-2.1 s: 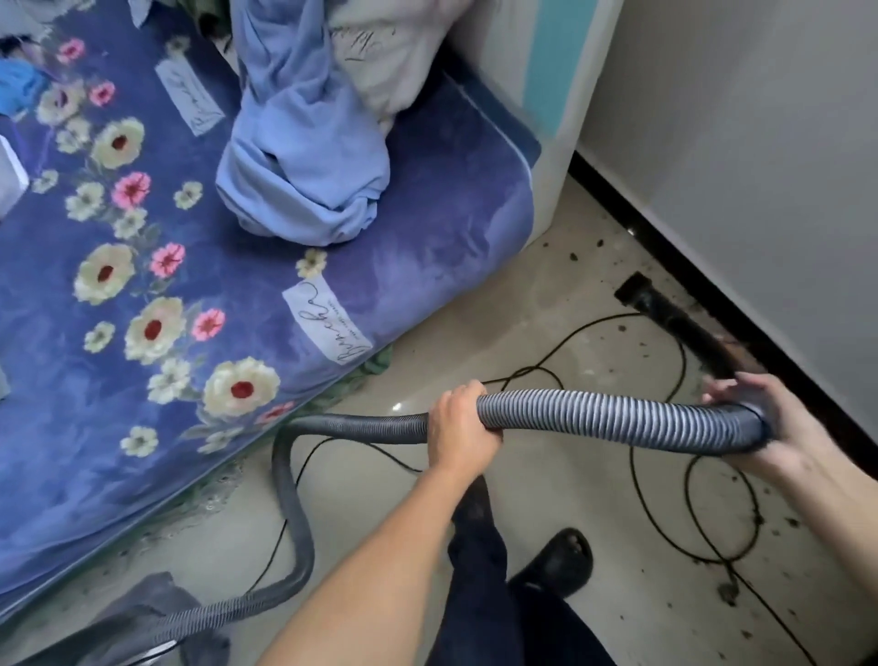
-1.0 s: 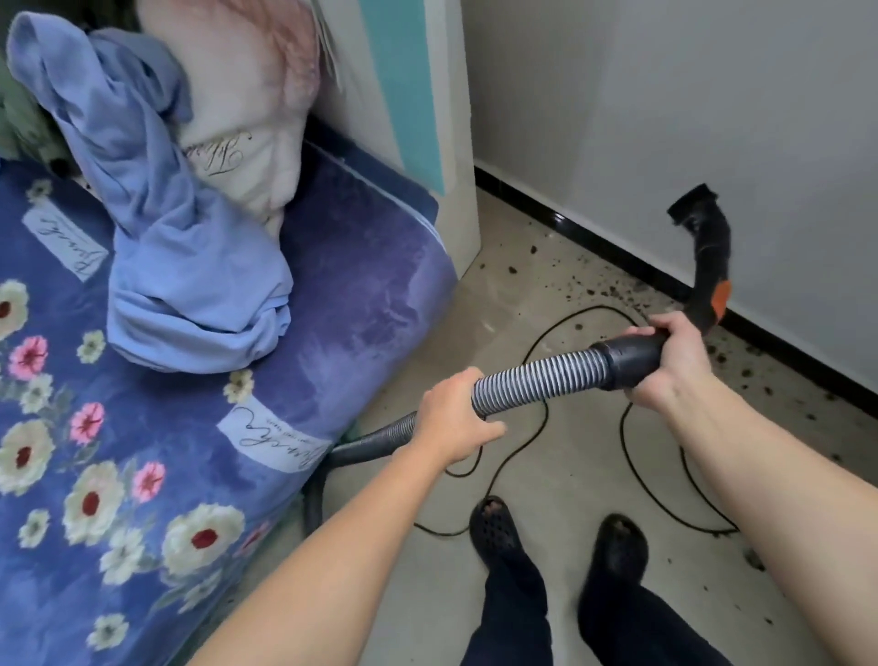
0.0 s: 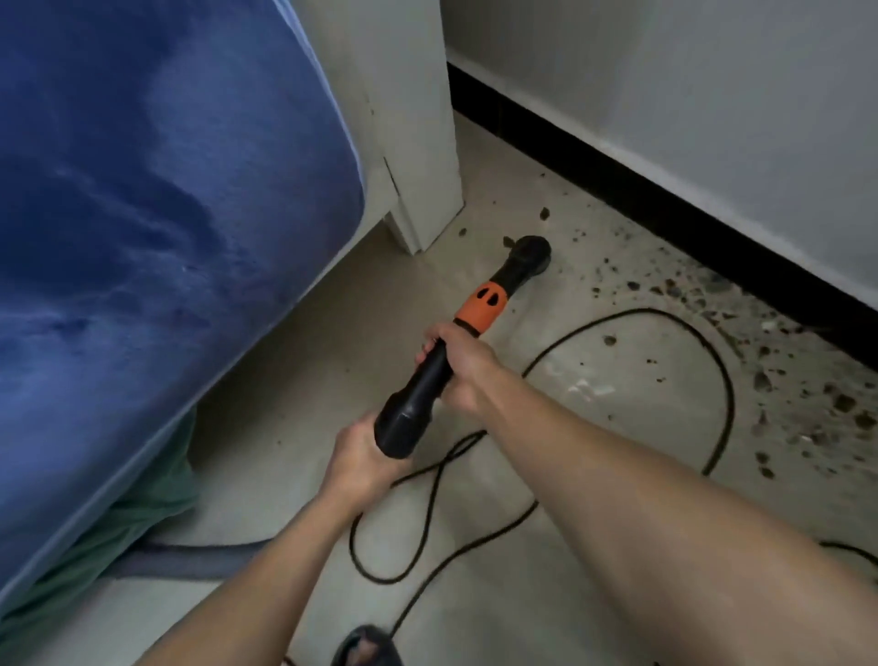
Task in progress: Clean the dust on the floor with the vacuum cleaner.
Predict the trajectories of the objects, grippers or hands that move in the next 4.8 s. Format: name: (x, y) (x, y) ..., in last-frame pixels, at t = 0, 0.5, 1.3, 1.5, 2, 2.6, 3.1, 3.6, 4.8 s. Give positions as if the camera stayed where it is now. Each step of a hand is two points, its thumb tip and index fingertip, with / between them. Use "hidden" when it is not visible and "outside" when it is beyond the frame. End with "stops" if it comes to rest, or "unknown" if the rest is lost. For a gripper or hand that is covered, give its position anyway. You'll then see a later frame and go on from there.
vacuum hose with black and orange wand: (480, 309) (413, 282) (503, 242) (499, 212) (492, 187) (457, 253) (436, 354) (514, 275) (454, 330)
left hand: (419, 453)/(407, 434) (366, 414)/(359, 395) (439, 371)/(436, 354) (443, 345)/(442, 326) (453, 323)/(450, 308) (388, 387)/(388, 364) (364, 492)/(362, 459) (444, 410)/(446, 390) (394, 445)/(386, 409)
right hand: (418, 339)/(427, 341) (365, 305)/(372, 308) (448, 261)/(454, 263) (446, 235)/(454, 236) (443, 213)/(451, 216) (404, 263)/(410, 272) (383, 370)/(389, 373) (464, 295)/(471, 298) (402, 341)/(406, 343)

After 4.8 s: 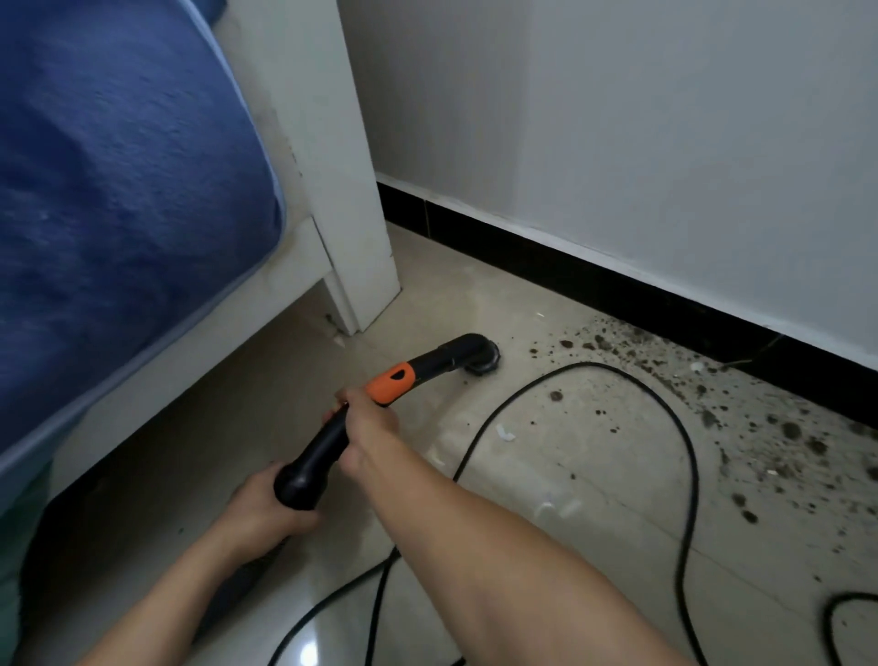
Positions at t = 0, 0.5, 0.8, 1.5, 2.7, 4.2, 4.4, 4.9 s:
vacuum hose with black and orange wand: (390, 384) (365, 465) (404, 445) (359, 448) (550, 339) (324, 472) (376, 464) (525, 431)
left hand: (320, 528)/(313, 489) (248, 630)/(258, 589) (298, 592)/(311, 556) (268, 629)/(267, 598) (494, 469)/(489, 437) (217, 650)/(227, 608) (268, 601)/(277, 566) (437, 528)/(439, 511)
right hand: (333, 402)/(337, 402) (301, 476)/(304, 474) (341, 457)/(344, 457) (299, 471)/(301, 469) (497, 357)/(500, 358) (254, 497)/(276, 495) (312, 480)/(328, 481) (458, 441)/(463, 439)

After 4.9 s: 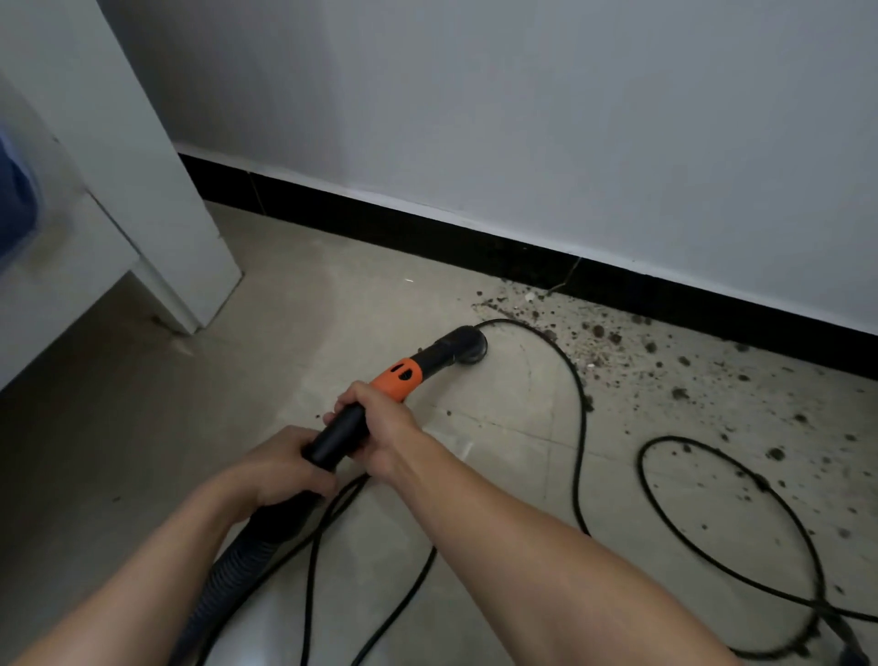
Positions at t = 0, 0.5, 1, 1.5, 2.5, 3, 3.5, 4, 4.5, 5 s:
vacuum hose with black and orange wand: (395, 382) (325, 372) (395, 372) (347, 430) (298, 503) (495, 408) (475, 354) (470, 306) (457, 302) (519, 306)
left hand: (328, 497)/(326, 480) (260, 503)/(257, 485) (324, 482)/(317, 469) (262, 551)/(257, 521) (177, 544)/(196, 523) (420, 479)/(421, 458) (440, 469)/(428, 440) (431, 469)/(422, 440) (439, 508)/(440, 498) (434, 487)/(431, 451)
right hand: (333, 408)/(338, 406) (258, 408)/(262, 404) (330, 390)/(341, 386) (359, 389)/(366, 390) (333, 476)/(328, 484) (500, 373)/(495, 377) (460, 328)/(467, 333) (428, 314)/(438, 318) (422, 315)/(450, 313) (463, 331)/(475, 330)

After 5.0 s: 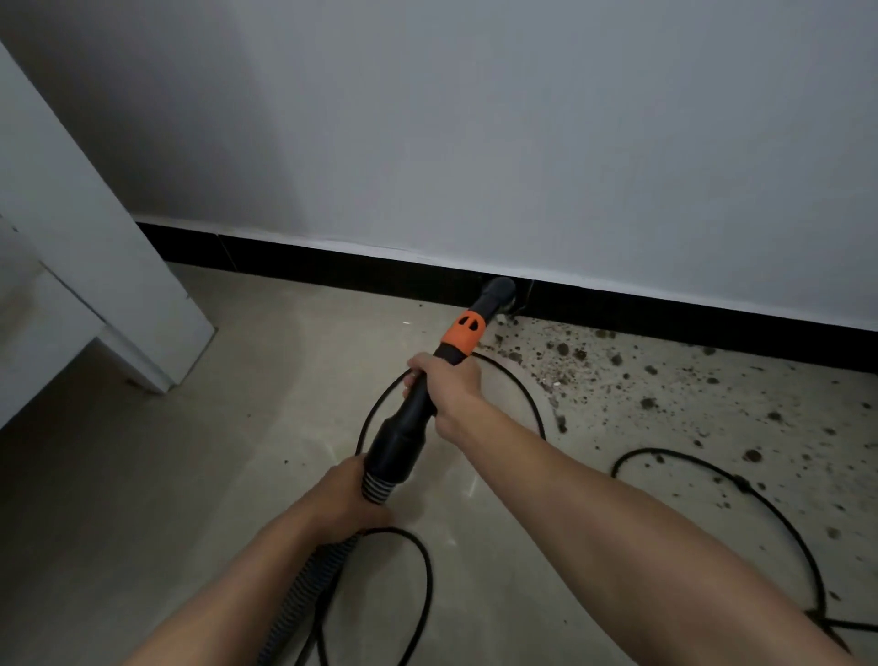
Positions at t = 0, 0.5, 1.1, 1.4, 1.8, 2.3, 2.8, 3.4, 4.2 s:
vacuum hose with black and orange wand: (462, 334) (429, 373) (420, 395) (431, 391) (375, 390) (420, 387) (250, 489) (134, 563) (384, 529)
left hand: (390, 523)/(389, 485) (462, 315)/(450, 325) (448, 369)/(443, 383) (456, 368)/(451, 380) (387, 362)/(388, 380) (439, 361)/(431, 378) (278, 453)/(271, 479) (170, 510)/(167, 542) (418, 504)/(383, 526)
right hand: (410, 364)/(426, 361) (411, 434)/(432, 412) (395, 511)/(417, 498) (397, 539)/(422, 501) (365, 522)/(385, 479) (415, 514)/(431, 476) outside/(278, 612) outside outside

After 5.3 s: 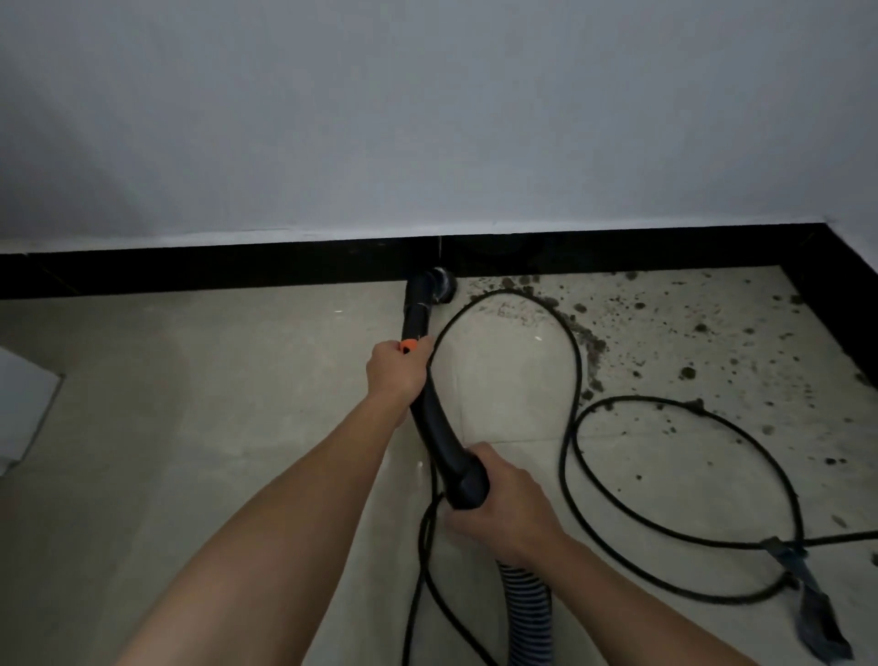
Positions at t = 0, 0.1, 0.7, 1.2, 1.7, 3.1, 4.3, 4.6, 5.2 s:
vacuum hose with black and orange wand: (421, 378) (410, 379) (452, 376) (431, 425) (428, 447) (488, 402) (489, 502) (415, 523) (492, 379)
black power cord: (503, 291) (503, 291) (503, 291) (503, 291) (503, 291) (394, 416) (428, 433) (466, 502) (442, 482)
left hand: (428, 336)/(421, 361) (416, 335)/(411, 360) (468, 339)/(454, 364) (449, 379)/(433, 406) (452, 398)/(434, 425) (175, 551)/(187, 549) (367, 473)/(376, 438) (314, 494)/(326, 484) (395, 451)/(386, 427)
right hand: (439, 516)/(455, 474) (426, 521)/(441, 475) (452, 527)/(469, 483) (422, 598)/(444, 538) (415, 636)/(443, 574) (477, 562)/(501, 540) outside outside (492, 511)/(518, 496)

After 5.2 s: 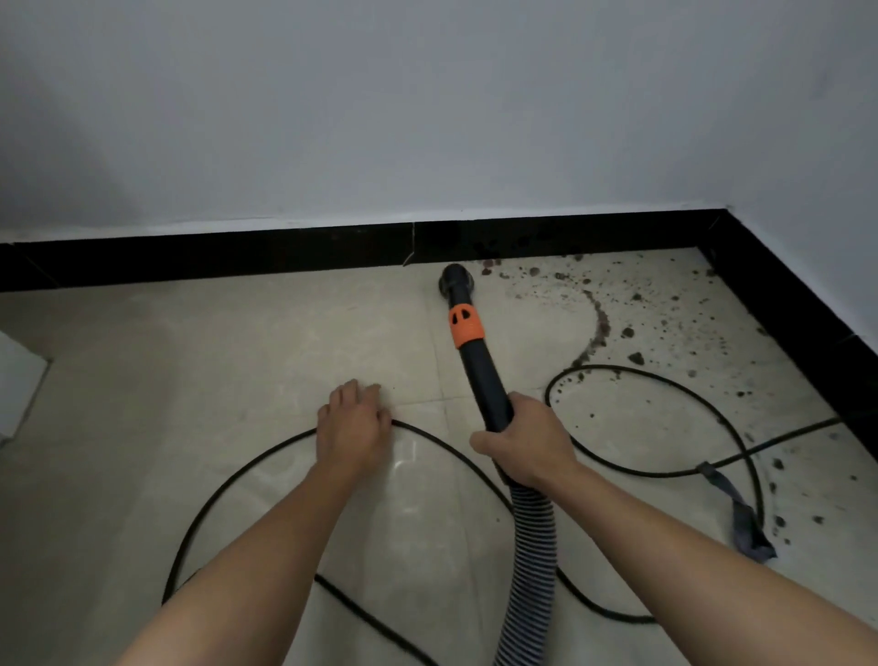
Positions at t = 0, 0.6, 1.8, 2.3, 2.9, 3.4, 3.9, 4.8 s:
vacuum hose with black and orange wand: (466, 328) (500, 301) (564, 398) (737, 412) (779, 439) (773, 493) (729, 484) (750, 415)
black power cord: (425, 434) (445, 443) (439, 507) (581, 450) (585, 493) (573, 594) (559, 584) (545, 536)
left hand: (383, 404)/(374, 387) (402, 404)/(377, 374) (400, 427)/(384, 448) (571, 407)/(545, 408) (566, 444)/(561, 442) (525, 544)/(522, 580) (523, 550)/(510, 564) (513, 501)/(490, 503)
right hand: (472, 437)/(493, 424) (502, 399)/(520, 391) (544, 532)/(558, 535) (705, 549)/(713, 526) (761, 608)/(763, 578) (761, 663)/(759, 643) (714, 648)/(720, 639) (691, 516)/(696, 509)

